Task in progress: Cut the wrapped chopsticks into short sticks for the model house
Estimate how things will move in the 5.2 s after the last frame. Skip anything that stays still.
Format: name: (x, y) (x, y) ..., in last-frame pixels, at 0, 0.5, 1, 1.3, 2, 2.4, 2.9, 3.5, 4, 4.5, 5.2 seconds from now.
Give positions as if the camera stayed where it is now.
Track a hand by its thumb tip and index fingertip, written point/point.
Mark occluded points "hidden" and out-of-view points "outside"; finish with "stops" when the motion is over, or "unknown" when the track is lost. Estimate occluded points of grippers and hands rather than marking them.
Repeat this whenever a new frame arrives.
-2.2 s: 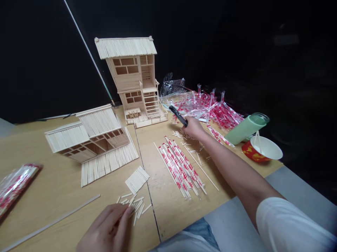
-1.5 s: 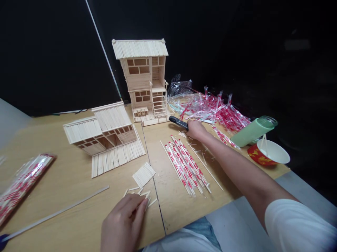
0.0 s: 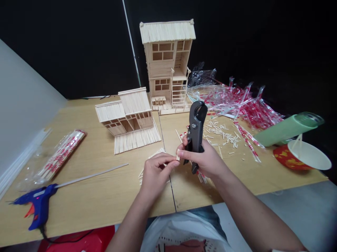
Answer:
black hand cutter: (196, 132) (198, 132) (191, 136) (199, 127) (202, 113) (195, 112) (194, 112) (197, 134) (195, 135) (194, 136) (200, 140)
short wooden stick: hidden hidden hidden hidden hidden hidden hidden (180, 152) (179, 160) (176, 158) (181, 159)
left hand: (179, 161)/(180, 163) (177, 160)/(179, 162) (176, 163)/(178, 166) (158, 173)/(156, 179) (144, 176)/(143, 181) (143, 176)/(141, 180) (148, 178)/(146, 180) (179, 157)/(181, 160) (179, 163)/(180, 164) (176, 162)/(178, 164) (181, 164)/(180, 170)
right hand: (178, 153)/(185, 146) (177, 155)/(185, 147) (176, 159)/(182, 153) (201, 139)/(202, 135) (205, 123)/(205, 119) (200, 123)/(200, 118) (198, 123)/(199, 118) (179, 153)/(186, 146) (178, 156)/(184, 148) (175, 157)/(183, 150) (181, 160)/(187, 154)

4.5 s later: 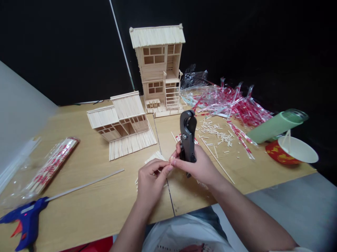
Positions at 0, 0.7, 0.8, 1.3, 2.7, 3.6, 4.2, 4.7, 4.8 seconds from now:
black hand cutter: (188, 139) (193, 142) (194, 142) (206, 161) (223, 157) (228, 161) (225, 159) (232, 151) (229, 155)
short wooden guide stick: (171, 164) (175, 165) (175, 164) (189, 158) (211, 152) (212, 155) (212, 153) stops
short wooden stick: (172, 162) (176, 163) (177, 162) (191, 156) (213, 151) (214, 153) (213, 152) (213, 150) (213, 149)
left hand: (172, 166)/(173, 167) (177, 168)/(176, 174) (178, 168)/(176, 174) (193, 162)/(189, 168) (219, 153)/(209, 160) (216, 158)/(209, 164) (214, 155)/(211, 162) (212, 153)/(208, 158) (209, 153)/(206, 159)
right hand: (170, 161)/(177, 154) (176, 164)/(182, 157) (178, 164)/(184, 157) (211, 177)/(207, 180) (219, 167)/(228, 171) (228, 175)/(233, 178) (221, 169)/(230, 175) (228, 162)/(228, 165) (224, 166)/(229, 167)

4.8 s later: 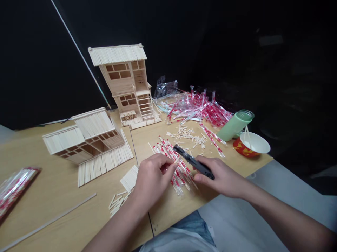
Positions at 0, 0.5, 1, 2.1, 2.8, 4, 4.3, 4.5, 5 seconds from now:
black hand cutter: (195, 162) (189, 165) (187, 150) (201, 152) (204, 157) (190, 153) (201, 153) (202, 150) (193, 145)
short wooden guide stick: (177, 161) (171, 162) (164, 170) hidden hidden hidden hidden hidden hidden
left hand: (175, 164)/(174, 170) (168, 166)/(171, 171) (162, 172)/(162, 178) (164, 152)/(162, 157) (162, 154)/(161, 158) (162, 158)/(160, 161) (163, 159)/(160, 162) (166, 156)/(162, 159) (140, 198)/(138, 206)
right hand: (190, 175)/(197, 174) (187, 177)/(198, 171) (184, 161)/(192, 160) (197, 161)/(203, 163) (199, 167)/(204, 168) (186, 163)/(192, 162) (196, 164)/(202, 165) (197, 160)/(203, 161) (191, 156)/(196, 156)

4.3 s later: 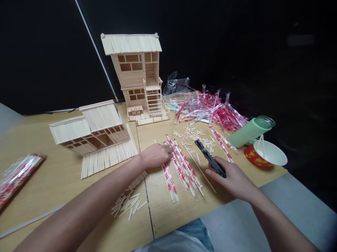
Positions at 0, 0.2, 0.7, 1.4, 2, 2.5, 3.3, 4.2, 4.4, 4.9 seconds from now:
black hand cutter: (211, 158) (213, 155) (202, 148) (164, 132) (167, 127) (176, 124) (172, 128) (171, 146) (170, 147) (174, 149)
pile of red-and-white wrapped chopsticks: (182, 167) (181, 168) (181, 168) (181, 168) (180, 169) (177, 174) stops
short wooden guide stick: hidden hidden hidden hidden hidden hidden hidden (153, 168) (154, 170) (157, 175)
short wooden stick: hidden hidden hidden hidden hidden hidden hidden (153, 165) (154, 167) (158, 174)
left hand: (169, 159)/(165, 162) (172, 156)/(167, 159) (144, 199)/(141, 206) (132, 212)/(136, 210) (131, 214)/(135, 214) (132, 213)/(137, 212) (136, 209)/(140, 213) (155, 170)/(158, 171) (156, 171)/(159, 174) (157, 175)/(160, 177)
right hand: (205, 169)/(211, 171) (206, 165)/(212, 167) (199, 160)/(205, 160) (169, 142)/(168, 139) (170, 138)/(170, 136) (181, 134)/(181, 131) (180, 136)/(179, 130) (153, 165)/(161, 157) (152, 169)/(160, 159) (155, 170)/(165, 160)

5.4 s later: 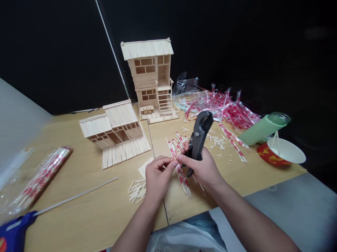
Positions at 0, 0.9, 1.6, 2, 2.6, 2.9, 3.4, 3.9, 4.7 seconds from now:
black hand cutter: (198, 140) (201, 152) (214, 146) (209, 127) (201, 149) (186, 162) (184, 158) (188, 157) (189, 161)
short wooden guide stick: (176, 160) (188, 142) (197, 141) (182, 156) (145, 185) (161, 181) (168, 183) (168, 181) (175, 153)
short wooden stick: (176, 158) (190, 141) hidden hidden hidden hidden hidden hidden hidden
short wooden stick: hidden hidden hidden hidden (185, 167) (162, 180) (168, 184) (168, 180) (177, 151)
left hand: (178, 160)/(178, 162) (186, 146)/(184, 149) (196, 143)/(193, 145) (180, 160)/(178, 163) (144, 191)/(147, 191) (163, 186)/(166, 189) (169, 186)/(173, 188) (168, 183)/(171, 185) (172, 157)/(171, 158)
right hand: (177, 156)/(184, 151) (197, 160)/(198, 168) (212, 153)/(218, 160) (213, 136)/(216, 134) (184, 168)/(190, 161) (163, 181)/(171, 175) (166, 177)/(173, 170) (167, 176)/(176, 170) (185, 173)/(186, 176)

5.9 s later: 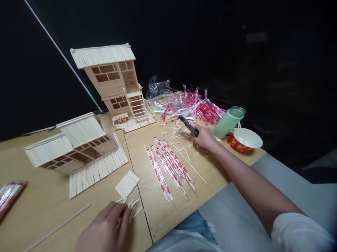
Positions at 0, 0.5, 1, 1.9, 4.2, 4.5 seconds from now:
black hand cutter: (190, 126) (192, 121) (181, 123) (159, 156) (171, 116) (161, 150)
short wooden guide stick: hidden hidden hidden (145, 184) (117, 211) (144, 178)
right hand: (193, 136)/(193, 133) (193, 131)/(193, 128) (184, 135)/(185, 130) (141, 186)/(150, 171) (174, 130)/(173, 125) (149, 174)/(155, 163)

